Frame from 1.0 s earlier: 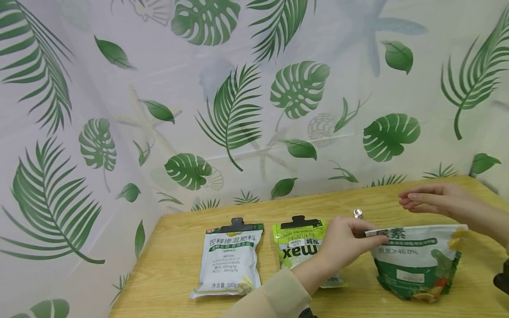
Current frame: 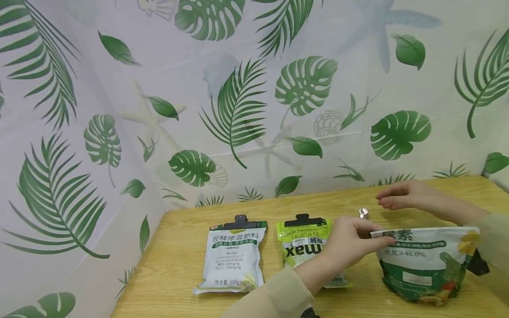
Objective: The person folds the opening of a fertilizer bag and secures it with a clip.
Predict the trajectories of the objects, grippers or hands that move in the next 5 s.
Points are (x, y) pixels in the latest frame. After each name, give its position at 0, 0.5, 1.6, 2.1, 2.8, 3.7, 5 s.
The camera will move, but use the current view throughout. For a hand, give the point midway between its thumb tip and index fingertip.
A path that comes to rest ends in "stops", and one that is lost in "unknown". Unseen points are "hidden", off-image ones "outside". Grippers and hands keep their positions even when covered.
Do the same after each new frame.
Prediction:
right hand: (376, 197) (368, 200) (356, 206) (354, 207) (356, 214) (356, 206) (367, 204)

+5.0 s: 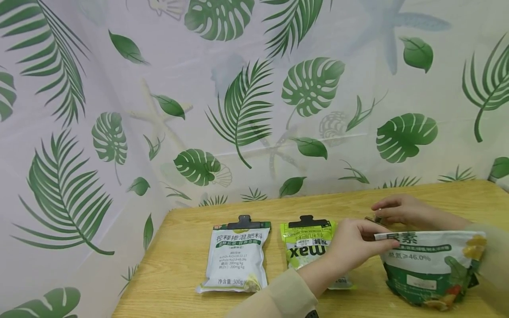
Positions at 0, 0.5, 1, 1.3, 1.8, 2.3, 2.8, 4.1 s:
silver metal bulldog clip: (375, 220) (380, 219) (385, 215) (385, 215) (385, 215) (383, 217) (385, 217) (394, 209)
right hand: (372, 206) (376, 203) (382, 198) (381, 200) (383, 201) (378, 201) (378, 207) (387, 195)

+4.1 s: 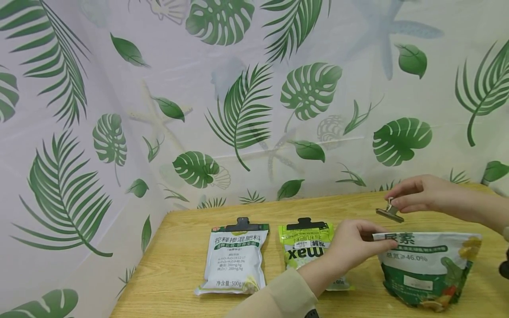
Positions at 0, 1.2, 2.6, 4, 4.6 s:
silver metal bulldog clip: (391, 211) (402, 206) (425, 215) (432, 227) (423, 226)
right hand: (383, 197) (394, 192) (421, 210) (423, 221) (413, 221)

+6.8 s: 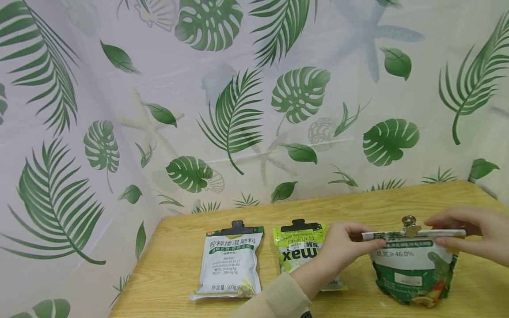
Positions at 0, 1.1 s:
right hand: (421, 226) (431, 230)

